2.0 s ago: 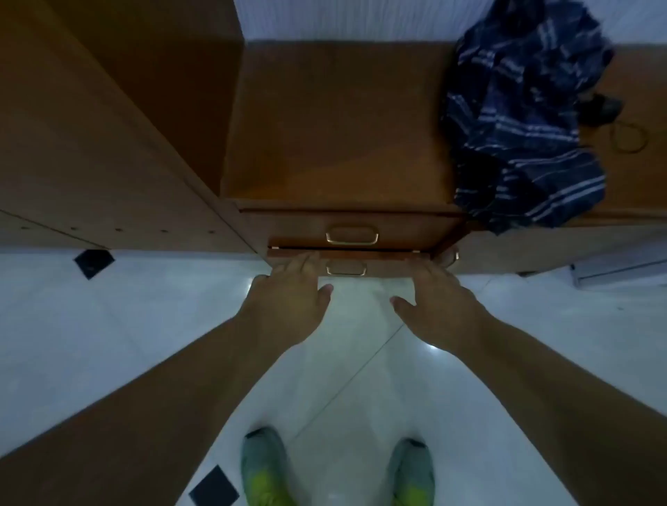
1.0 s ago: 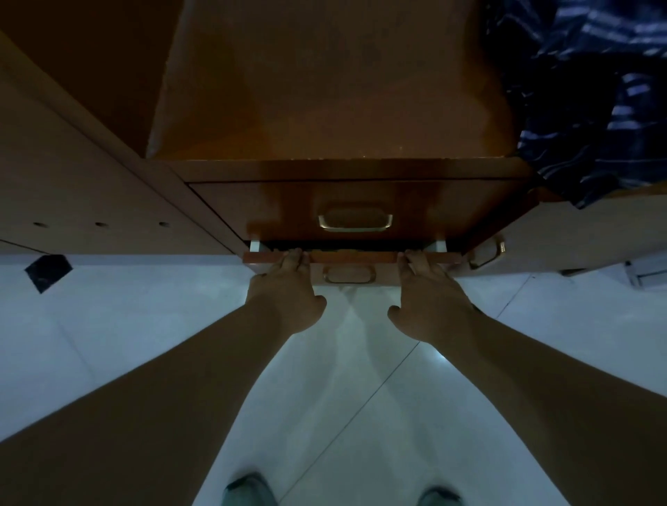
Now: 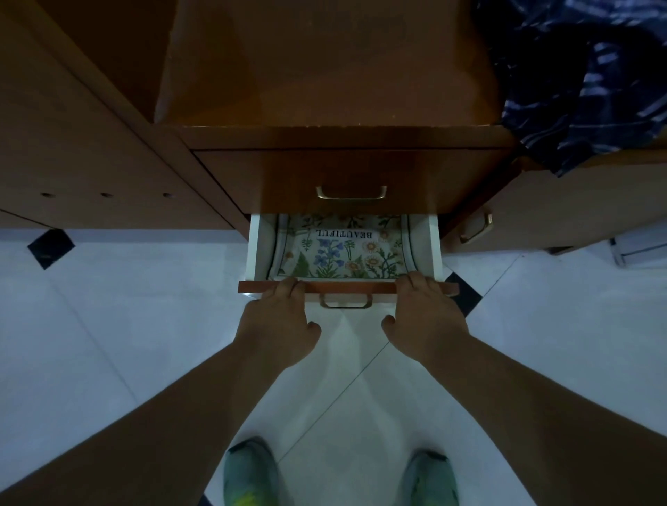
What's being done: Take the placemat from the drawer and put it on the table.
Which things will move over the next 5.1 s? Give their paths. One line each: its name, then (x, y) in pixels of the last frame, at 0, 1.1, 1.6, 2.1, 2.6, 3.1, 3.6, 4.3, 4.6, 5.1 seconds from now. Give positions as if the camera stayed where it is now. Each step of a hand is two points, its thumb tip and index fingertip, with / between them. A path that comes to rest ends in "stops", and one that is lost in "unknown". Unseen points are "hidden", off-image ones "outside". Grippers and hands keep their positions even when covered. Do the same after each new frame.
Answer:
wildflower placemat printed BEAUTIFUL: (344, 242) (344, 242) (340, 240) (342, 240) (341, 239) (338, 233) (331, 259) (341, 288) (361, 316) hidden
left hand: (314, 318)/(300, 277) (306, 294)/(300, 284) (295, 291)/(288, 297) (300, 281)/(287, 263) (306, 270)/(301, 281) (288, 239)/(284, 230) (281, 262)/(283, 262) (289, 289)/(293, 267) (285, 295)/(304, 261) unknown
right hand: (386, 312)/(398, 278) (382, 283)/(396, 279) (383, 273)/(386, 282) (381, 285)/(387, 281) (373, 281)/(385, 297) (401, 261)/(399, 251) (405, 279)/(411, 264) (405, 312)/(390, 291) (416, 334)/(411, 312) unknown

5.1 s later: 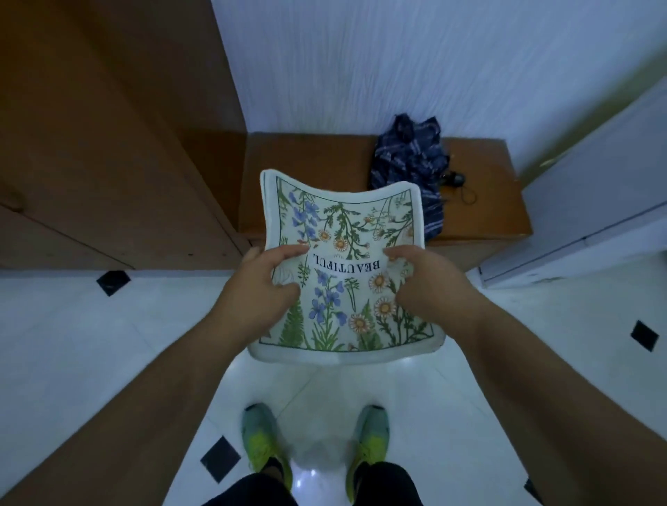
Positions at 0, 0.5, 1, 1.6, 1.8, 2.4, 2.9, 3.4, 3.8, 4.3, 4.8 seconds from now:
wildflower placemat printed BEAUTIFUL: (346, 268) outside hidden hidden hidden hidden hidden hidden hidden hidden hidden

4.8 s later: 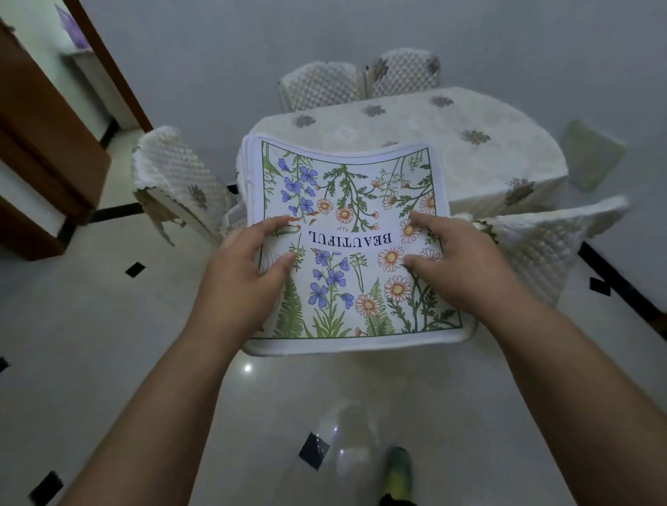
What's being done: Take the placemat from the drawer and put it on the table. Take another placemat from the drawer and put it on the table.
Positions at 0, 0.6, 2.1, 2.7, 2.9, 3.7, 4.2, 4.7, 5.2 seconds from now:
wildflower placemat printed BEAUTIFUL: (350, 243) (420, 160) (428, 106) (410, 104) (406, 124) stops
left hand: (292, 255)/(290, 216) (381, 162)/(380, 133) (400, 112)/(404, 94) (390, 108)/(384, 100) (399, 146)/(380, 139) (392, 157)/(383, 151) (389, 156)/(385, 152) (414, 74)/(404, 79) (435, 68)/(416, 68)
right hand: (403, 257)/(413, 209) (461, 169)/(467, 136) (468, 109)/(454, 99) (439, 103)/(440, 101) (430, 144)/(437, 137) (434, 149)/(436, 141) (438, 143)/(437, 144) (442, 66)/(440, 59) (470, 55)/(461, 47)

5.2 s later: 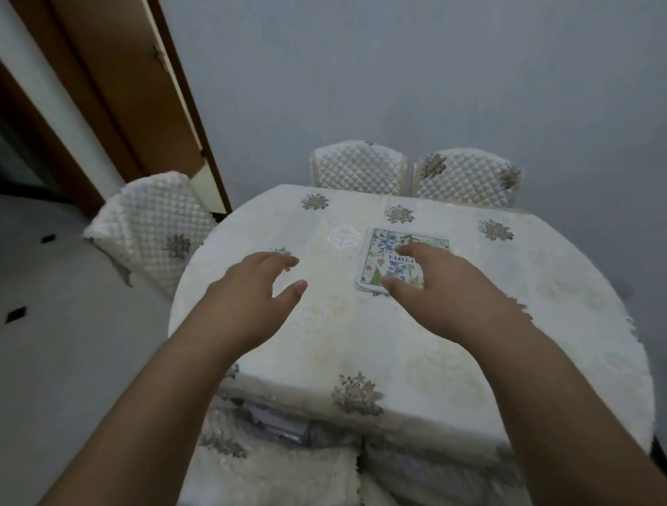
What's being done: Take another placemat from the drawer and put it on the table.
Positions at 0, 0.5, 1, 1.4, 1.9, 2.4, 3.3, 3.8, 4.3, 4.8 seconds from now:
left hand: (305, 277)/(298, 256) outside unknown
right hand: (385, 274)/(396, 242) (87, 403)/(106, 334) outside unknown

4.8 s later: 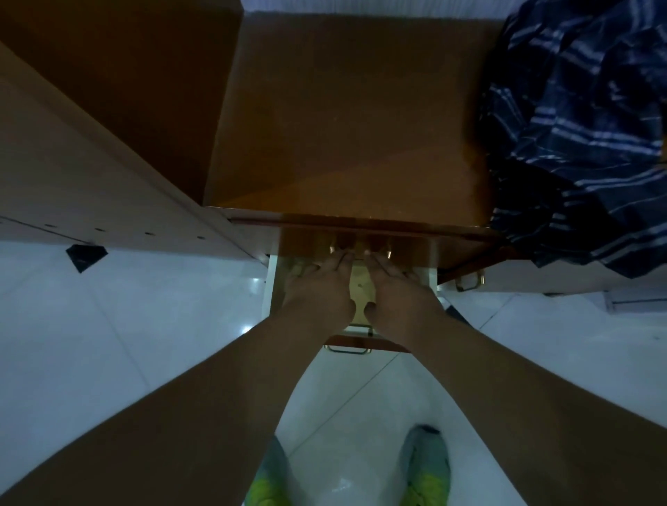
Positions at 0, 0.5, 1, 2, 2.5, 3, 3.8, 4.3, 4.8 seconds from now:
upper wooden drawer with brass handle: (360, 244) (363, 260) (364, 278) (400, 425) stops
pink floral placemat: hidden (353, 257) (353, 257) (353, 257) (353, 283) (349, 283) (338, 304) (334, 327) (351, 367)
left hand: (346, 303)/(350, 250) (348, 290)/(356, 267) (334, 305)/(328, 257) (303, 306)/(289, 280) (289, 305)/(288, 274) (277, 307)/(285, 262) (262, 313)/(275, 263) (272, 319)/(280, 284) (277, 339)/(283, 308)
right hand: (368, 306)/(367, 248) (377, 300)/(366, 287) (391, 293)/(403, 252) (385, 317)/(408, 299) (420, 318)/(415, 303) (412, 297)/(425, 279) (408, 338)/(429, 285) (416, 343)/(421, 315) (434, 333)/(423, 311)

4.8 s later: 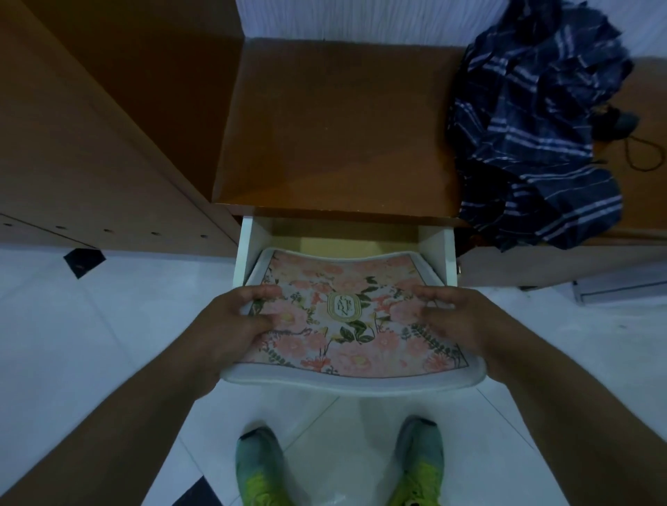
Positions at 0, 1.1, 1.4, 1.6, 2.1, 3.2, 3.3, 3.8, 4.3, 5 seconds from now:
pink floral placemat: (345, 308) (357, 235) (355, 236) (355, 235) (390, 223) hidden hidden hidden hidden hidden
left hand: (280, 315)/(284, 289) (289, 269)/(284, 209) (302, 280)/(269, 213) (295, 254)/(274, 198) (269, 205)/(275, 154) unknown
right hand: (414, 308)/(405, 290) (418, 245)/(419, 212) (415, 245)/(432, 195) (411, 237)/(435, 187) (504, 221)/(494, 167) unknown

